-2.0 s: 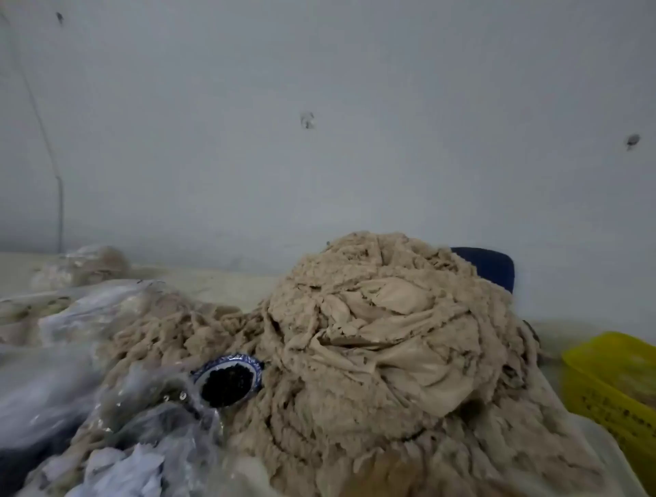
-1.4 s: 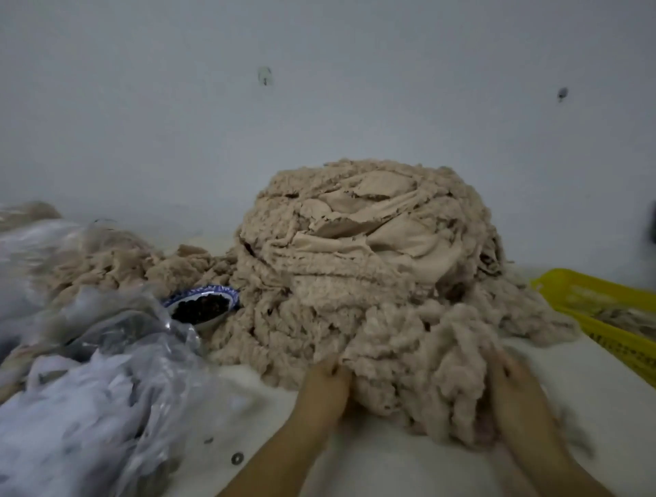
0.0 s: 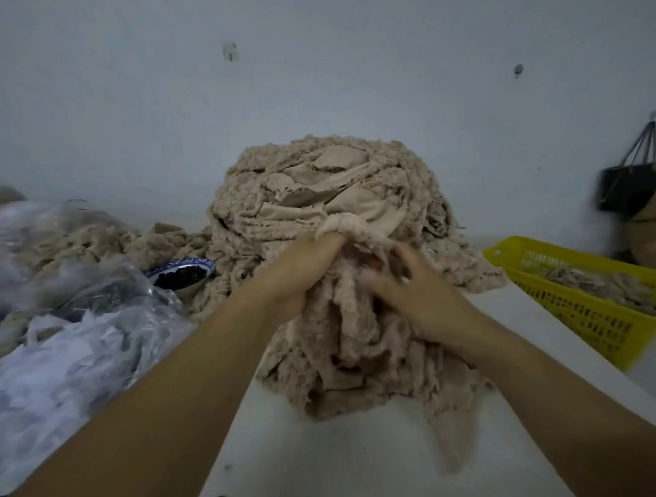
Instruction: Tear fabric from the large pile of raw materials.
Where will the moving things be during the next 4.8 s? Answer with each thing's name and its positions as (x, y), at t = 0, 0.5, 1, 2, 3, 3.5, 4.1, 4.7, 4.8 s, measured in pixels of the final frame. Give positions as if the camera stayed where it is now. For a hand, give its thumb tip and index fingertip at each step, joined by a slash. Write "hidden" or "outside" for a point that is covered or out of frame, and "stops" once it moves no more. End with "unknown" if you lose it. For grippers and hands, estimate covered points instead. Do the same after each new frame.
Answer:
bunch of beige plush fabric: (354, 328) (349, 327) (383, 330) (385, 347) (361, 347) (378, 358) (347, 350) (368, 354) (373, 349)
left hand: (353, 233)/(367, 246) (239, 246)/(248, 240) (388, 272)/(367, 240) (411, 252)/(414, 264) (332, 298)/(319, 319) (383, 308)/(384, 324) (284, 276)/(265, 310) (415, 271)/(403, 294) (391, 269)/(390, 295)
right hand: (359, 270)/(355, 251) (473, 296)/(464, 289) (408, 207)/(406, 218) (400, 212)/(386, 220) (503, 228)/(481, 217) (499, 190)/(487, 186) (494, 238)/(500, 235) (424, 216)/(402, 216) (427, 212)/(409, 215)

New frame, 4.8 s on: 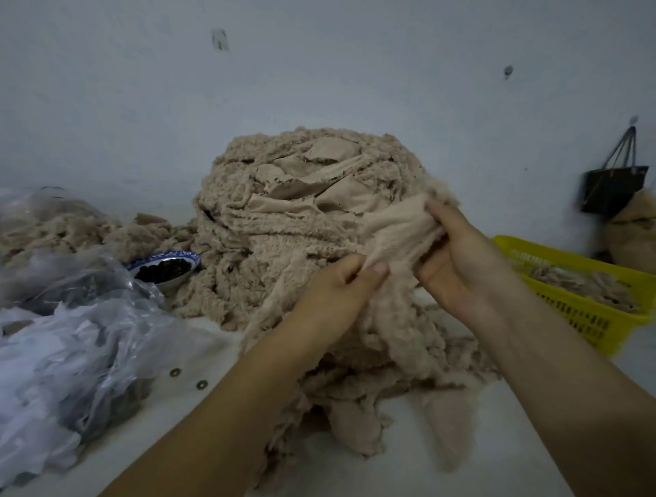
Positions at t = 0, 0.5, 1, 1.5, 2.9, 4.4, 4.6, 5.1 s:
bunch of beige plush fabric: (364, 343) (348, 348) (342, 349) (340, 350) (335, 354) (314, 335) (320, 352) (338, 346)
beige plush fabric scrap: hidden hidden hidden (375, 293) (483, 288) (499, 429) stops
beige plush fabric piece: hidden hidden hidden hidden hidden (395, 246) (449, 253) (418, 258)
left hand: (383, 261)/(382, 288) (332, 257)/(360, 268) (306, 258)/(317, 245) (303, 230)/(310, 226) (329, 259)/(338, 268) (230, 257)/(239, 238) (330, 300)/(334, 265) (372, 260)/(378, 260)
right hand: (420, 202)/(402, 206) (423, 237)/(402, 252) (385, 290)/(378, 303) (413, 278)/(391, 276) (488, 223)/(474, 257) (463, 230)/(491, 253) (455, 225)/(462, 238) (423, 230)/(432, 246)

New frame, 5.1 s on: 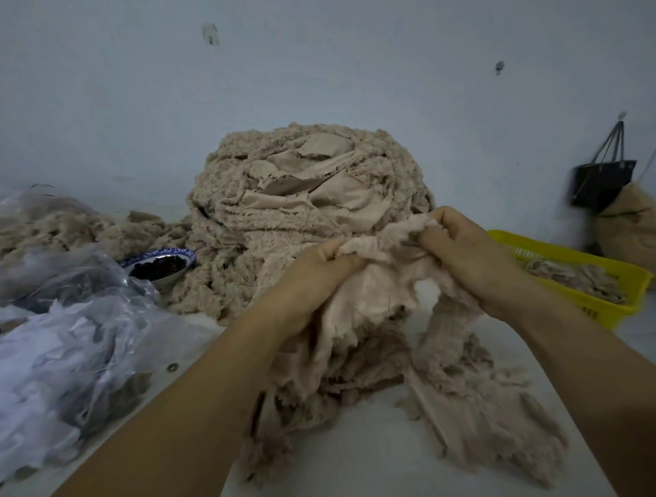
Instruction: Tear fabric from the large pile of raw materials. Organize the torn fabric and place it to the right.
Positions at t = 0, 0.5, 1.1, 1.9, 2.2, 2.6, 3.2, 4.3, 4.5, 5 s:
bunch of beige plush fabric: (333, 338) (318, 344) (316, 338) (332, 353) (338, 363) (342, 349) (342, 353) (329, 362) (318, 349) (315, 354)
beige plush fabric scrap: (487, 415) (487, 415) (487, 415) (487, 415) (499, 417) (494, 400) (510, 319) (490, 356) stops
beige plush fabric piece: (410, 251) (461, 264) (375, 259) (449, 308) (473, 375) (482, 312) (494, 296) (474, 324) (474, 324) hidden
beige plush fabric strip: hidden hidden hidden hidden hidden hidden hidden (471, 241) (460, 273) (476, 289)
left hand: (366, 254)/(371, 254) (321, 268)/(315, 250) (278, 203)/(301, 211) (363, 256)/(369, 259) (373, 317)/(366, 294) (339, 255)/(343, 274) (354, 262)/(361, 267) (345, 317)/(355, 315) (295, 282)/(299, 276) (315, 230)/(334, 251)
right hand: (415, 224)/(423, 240) (455, 213)/(442, 223) (430, 259)/(441, 276) (479, 276)/(481, 291) (446, 349)/(459, 359) (488, 275)/(501, 273) (430, 318)/(430, 299) (517, 236)/(505, 217) (526, 265)/(509, 246) (442, 266)/(448, 277)

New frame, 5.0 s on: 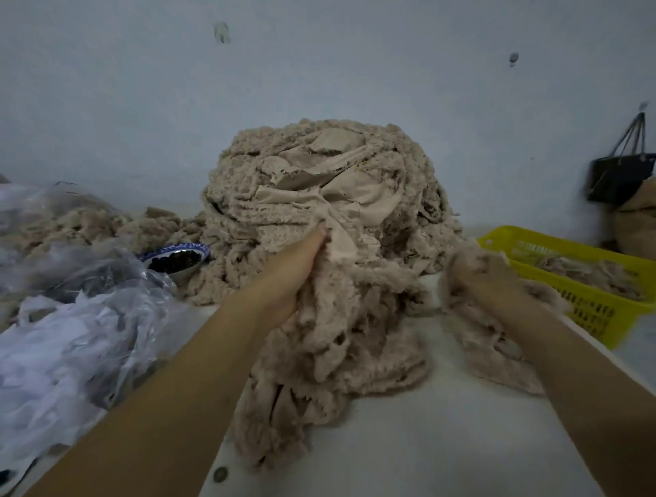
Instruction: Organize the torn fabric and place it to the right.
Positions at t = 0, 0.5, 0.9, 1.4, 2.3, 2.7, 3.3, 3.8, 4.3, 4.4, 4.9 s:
bunch of beige plush fabric: (328, 343) (354, 337) (342, 329) (361, 334) (350, 345) (335, 346) (339, 347) (355, 348) (320, 328) (326, 328) (353, 329)
beige plush fabric strip: (487, 282) (517, 297) stops
left hand: (327, 222)/(346, 244) (359, 293)/(366, 295) (293, 246)/(302, 239) (337, 287)/(342, 260) (303, 299)/(309, 309) (256, 296)/(272, 289) (318, 294)/(320, 297) (334, 305)/(345, 301) (265, 228)/(273, 225) (260, 231)/(267, 226) (354, 241)/(374, 224)
right hand: (453, 259)/(458, 270) (432, 209)/(411, 212) (405, 240)/(420, 274) (412, 257)/(416, 280) (428, 282)/(417, 293) (454, 287)/(448, 308) (360, 324)/(362, 331) (426, 284)/(411, 287) (403, 293)/(414, 311) (403, 299)/(414, 323) (363, 267)/(357, 279)

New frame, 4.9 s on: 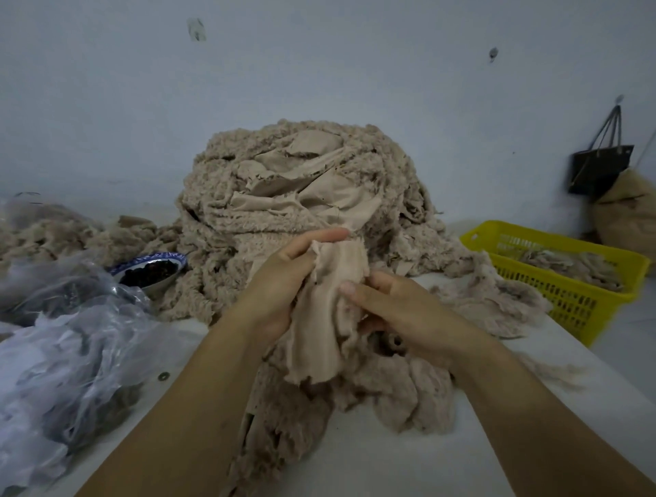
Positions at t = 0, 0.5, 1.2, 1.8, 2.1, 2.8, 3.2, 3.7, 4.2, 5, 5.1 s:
bunch of beige plush fabric: (328, 348) (320, 343) (325, 342) (342, 343) (341, 346) (311, 352) (310, 348) (312, 353) (311, 349) (299, 355) (309, 353)
left hand: (328, 253)/(348, 235) (383, 303)/(377, 312) (299, 294)/(305, 287) (369, 281)/(376, 293) (332, 267)/(348, 257) (264, 268)/(279, 267) (290, 241)/(302, 228) (343, 298)/(334, 311) (269, 253)/(282, 251) (278, 232)/(287, 240) (289, 234)/(286, 239)
right hand: (336, 283)/(331, 295) (364, 217)/(361, 228) (453, 258)/(463, 242) (417, 233)/(414, 225) (399, 263)/(394, 276) (417, 280)/(402, 283) (330, 372)/(327, 345) (395, 307)/(386, 292) (397, 324)/(400, 334) (362, 312)/(365, 329) (361, 278)/(342, 315)

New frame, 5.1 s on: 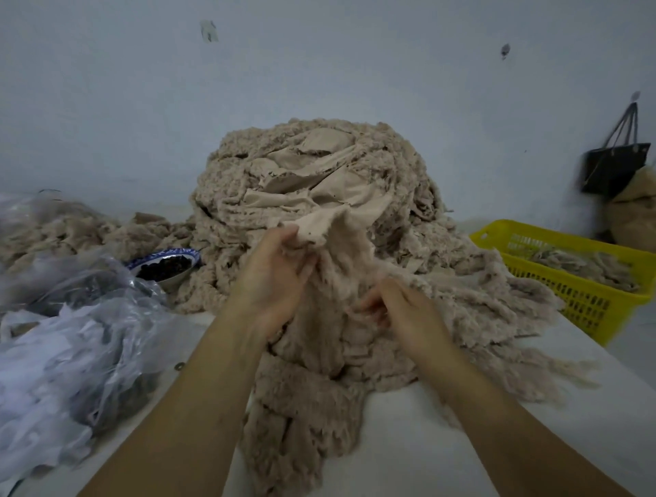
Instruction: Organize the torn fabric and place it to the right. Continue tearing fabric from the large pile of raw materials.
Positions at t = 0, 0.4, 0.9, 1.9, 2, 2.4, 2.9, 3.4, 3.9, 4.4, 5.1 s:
bunch of beige plush fabric: (323, 343) (342, 337) (344, 342) (350, 353) (349, 353) (351, 347) (348, 350) (344, 343) (336, 338) (338, 341) (349, 346)
left hand: (303, 227)/(301, 232) (341, 269)/(355, 272) (309, 260)/(327, 272) (343, 262)/(359, 273) (354, 270)/(359, 283) (303, 242)/(334, 246) (337, 251)/(356, 254) (285, 231)/(319, 240) (295, 193)/(327, 194) (262, 200)/(306, 199) (300, 262)/(299, 284)
right hand: (374, 271)/(354, 307) (424, 225)/(364, 237) (403, 261)/(385, 263) (379, 237)/(385, 279) (399, 237)/(403, 282) (424, 271)/(418, 285) (373, 252)/(355, 275) (432, 254)/(411, 281) (358, 284)/(357, 295) (384, 285)/(377, 293) (419, 241)/(407, 246)

